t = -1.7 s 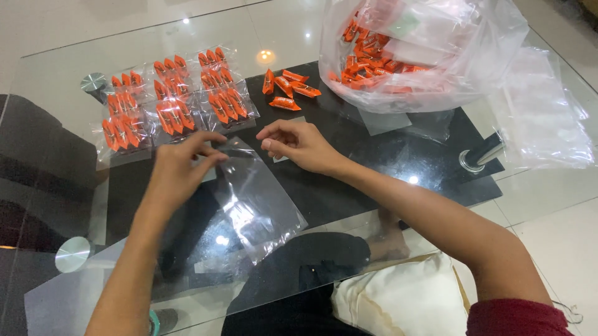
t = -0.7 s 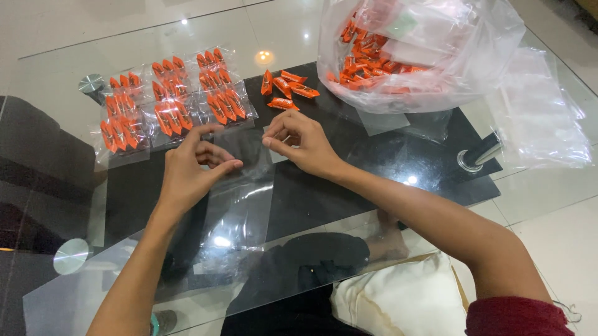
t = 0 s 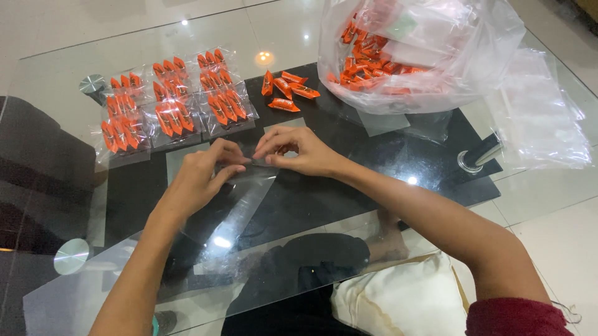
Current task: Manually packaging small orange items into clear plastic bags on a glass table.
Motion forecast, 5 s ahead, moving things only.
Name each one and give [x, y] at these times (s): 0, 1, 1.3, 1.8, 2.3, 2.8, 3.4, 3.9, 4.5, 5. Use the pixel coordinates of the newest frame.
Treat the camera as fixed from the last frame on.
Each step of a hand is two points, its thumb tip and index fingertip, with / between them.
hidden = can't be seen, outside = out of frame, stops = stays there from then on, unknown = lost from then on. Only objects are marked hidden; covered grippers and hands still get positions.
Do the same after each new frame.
clear plastic bag: [234, 205] [233, 170] [239, 181] [237, 172] [236, 166] [233, 169] [227, 160] [221, 154] stops
orange wrapped candy: [283, 105] [283, 105] [283, 105] [283, 105] [283, 105] [283, 105] [283, 105] [284, 115] [273, 123] [268, 128]
left hand: [243, 168]/[243, 154] [257, 194]/[250, 129] [266, 201]/[264, 140] [264, 190]/[251, 129] [268, 200]/[248, 127] [259, 195]/[257, 136] [243, 183]/[238, 143] [239, 178]/[230, 132] [235, 177]/[224, 129] [235, 174]/[224, 125]
right hand: [264, 156]/[255, 157] [278, 149]/[256, 155] [273, 163]/[258, 169] [262, 162]/[253, 159] [266, 160]/[241, 155] [268, 175]/[253, 182] [269, 155]/[256, 162] [287, 121]/[281, 106] [280, 123]/[268, 111] [276, 126]/[275, 113]

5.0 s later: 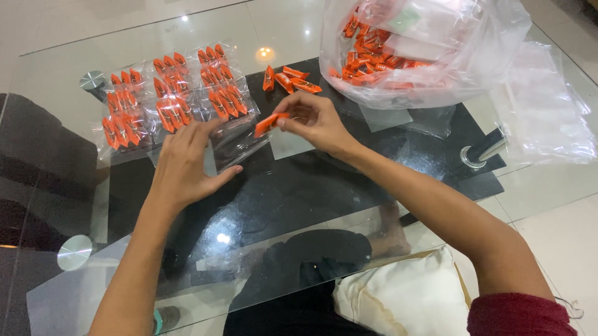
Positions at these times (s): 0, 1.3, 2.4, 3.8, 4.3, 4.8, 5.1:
orange wrapped candy: [269, 123] [259, 146] [260, 149] [263, 147] [265, 146] [261, 154] [257, 149]
orange wrapped candy: [306, 86] [306, 86] [304, 102] [258, 143] [259, 146] [248, 157] [244, 155]
right hand: [276, 121]/[275, 108] [267, 130]/[265, 135] [298, 108]/[288, 81] [286, 126]/[272, 132] [283, 128]/[267, 127] [283, 137]/[263, 144] [281, 140]/[264, 130]

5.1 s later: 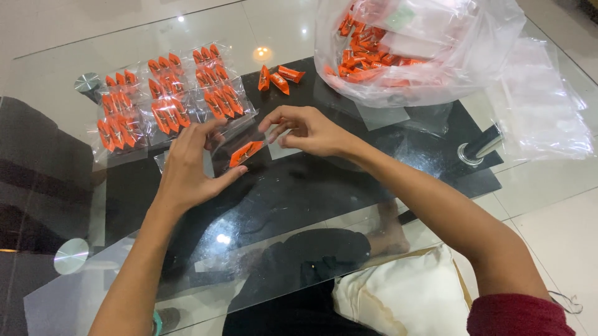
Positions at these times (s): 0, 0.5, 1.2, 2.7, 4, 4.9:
clear plastic bag: [219, 152] [230, 148] [226, 115] [239, 129] [240, 136] [194, 118]
orange wrapped candy: [253, 148] [255, 147] [270, 109] [289, 117] stops
orange wrapped candy: [241, 155] [249, 152] [250, 109] [235, 143] [221, 145] [165, 134]
left hand: [243, 171]/[225, 123] [258, 169]/[227, 111] [236, 141]/[224, 117] [214, 132]/[209, 128] [234, 145]/[220, 129] [167, 125]/[166, 124]
right hand: [278, 140]/[260, 130] [259, 144]/[255, 137] [269, 124]/[263, 95] [262, 152]/[250, 139] [259, 166]/[243, 143] [267, 126]/[257, 109]

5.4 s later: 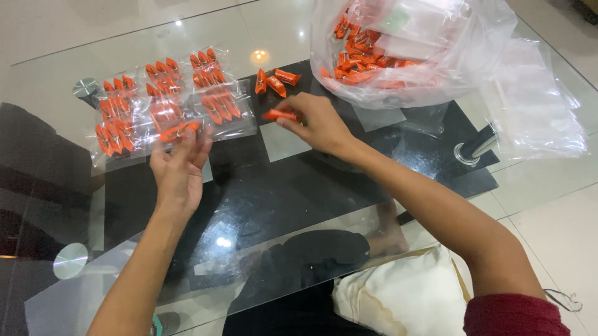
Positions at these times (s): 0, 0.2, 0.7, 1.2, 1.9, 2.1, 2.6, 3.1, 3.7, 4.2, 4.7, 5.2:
clear plastic bag: [201, 118] [203, 119] [208, 124] [214, 128] [215, 131] [214, 131] [228, 134] [231, 137] [199, 128] [215, 132] [217, 134] [191, 125]
orange wrapped candy: [279, 116] [275, 103] [277, 111] [250, 122] [253, 122] [250, 124] [233, 126] [226, 137] [189, 127] [213, 135] [216, 135] [185, 124]
orange wrapped candy: [179, 132] [181, 133] [186, 133] [198, 138] [202, 140] [203, 141] [216, 146] [221, 152] [192, 142] [209, 148] [211, 149] [182, 139]
orange wrapped candy: [277, 86] [277, 86] [277, 86] [277, 86] [277, 86] [277, 86] [277, 86] [277, 86] [277, 86] [277, 86] [289, 104] [290, 84]
left hand: [190, 130]/[177, 122] [194, 131]/[179, 121] [201, 134]/[182, 119] [213, 139]/[196, 123] [217, 142]/[206, 122] [219, 142]/[209, 123] [230, 149]/[223, 129] [224, 145]/[223, 129] [194, 135]/[189, 128] [214, 141]/[208, 127] [216, 143]/[210, 128] [186, 130]/[182, 126]
right hand: [278, 121]/[276, 112] [274, 107]/[274, 96] [275, 110]/[270, 99] [264, 128]/[257, 111] [267, 118]/[259, 106] [269, 120]/[260, 110] [258, 141]/[245, 130] [265, 139]/[245, 131] [302, 93]/[286, 88] [275, 115]/[266, 97] [284, 110]/[278, 99] [300, 78]/[290, 78]

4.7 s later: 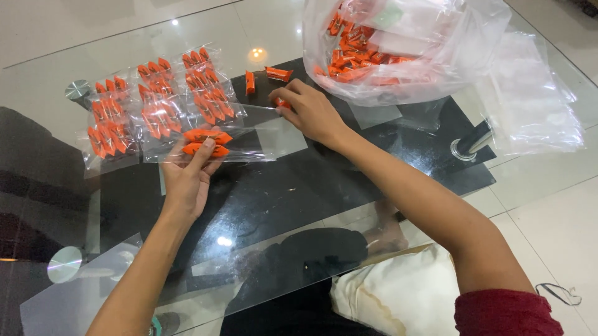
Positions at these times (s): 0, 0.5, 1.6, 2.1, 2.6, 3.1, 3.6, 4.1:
clear plastic bag: [211, 134] [185, 126] [188, 127] [189, 126] [201, 129] [209, 134] [217, 136] [198, 125]
orange wrapped candy: [207, 136] [176, 125] [179, 128] [180, 127] [193, 131] [202, 135] [211, 137] [191, 130]
orange wrapped candy: [206, 150] [175, 140] [179, 142] [180, 141] [193, 145] [204, 149] [211, 150] [194, 144]
orange wrapped candy: [282, 104] [283, 83] [271, 112] [271, 114] [244, 128] [246, 125] [227, 121] [197, 117]
left hand: [210, 144]/[204, 128] [180, 132]/[175, 127] [182, 132]/[176, 126] [184, 132]/[180, 127] [196, 136]/[190, 124] [206, 143]/[199, 129] [214, 143]/[208, 130] [193, 134]/[185, 120]
right hand: [279, 110]/[273, 98] [294, 77]/[284, 77] [274, 119]/[266, 106] [265, 122]/[262, 97] [257, 128]/[252, 117] [261, 125]/[260, 114] [256, 134]/[244, 116] [281, 98]/[270, 105]

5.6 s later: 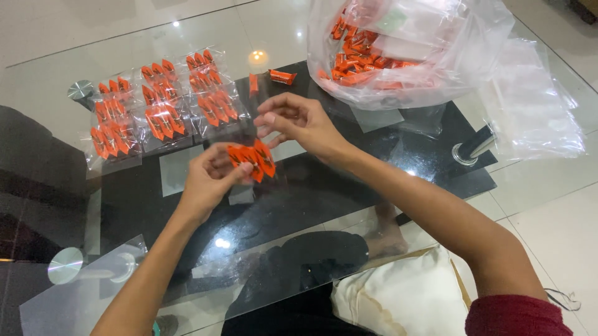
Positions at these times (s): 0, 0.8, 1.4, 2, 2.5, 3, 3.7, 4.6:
clear plastic bag: [249, 135] [239, 136] [246, 134] [252, 134] [229, 124] [224, 114] [227, 118] [240, 137]
orange wrapped candy: [251, 162] [247, 162] [254, 161] [254, 166] [241, 155] [234, 144] [237, 152] [248, 160]
orange wrapped candy: [238, 162] [236, 167] [245, 165] [243, 170] [230, 159] [223, 149] [226, 157] [237, 165]
orange wrapped candy: [264, 158] [255, 149] [263, 152] [267, 160] [253, 147] [245, 138] [247, 145] [261, 155]
left hand: [256, 168]/[249, 146] [242, 155]/[233, 133] [250, 163]/[238, 131] [249, 161]/[238, 131] [233, 150]/[218, 128] [242, 155]/[220, 119] [237, 155]/[228, 125] [231, 160]/[235, 133]
right hand: [264, 119]/[258, 111] [257, 136]/[254, 131] [263, 125]/[261, 126] [258, 139]/[256, 120] [256, 144]/[252, 115] [257, 144]/[253, 140] [256, 149]/[255, 144] [257, 135]/[252, 130]

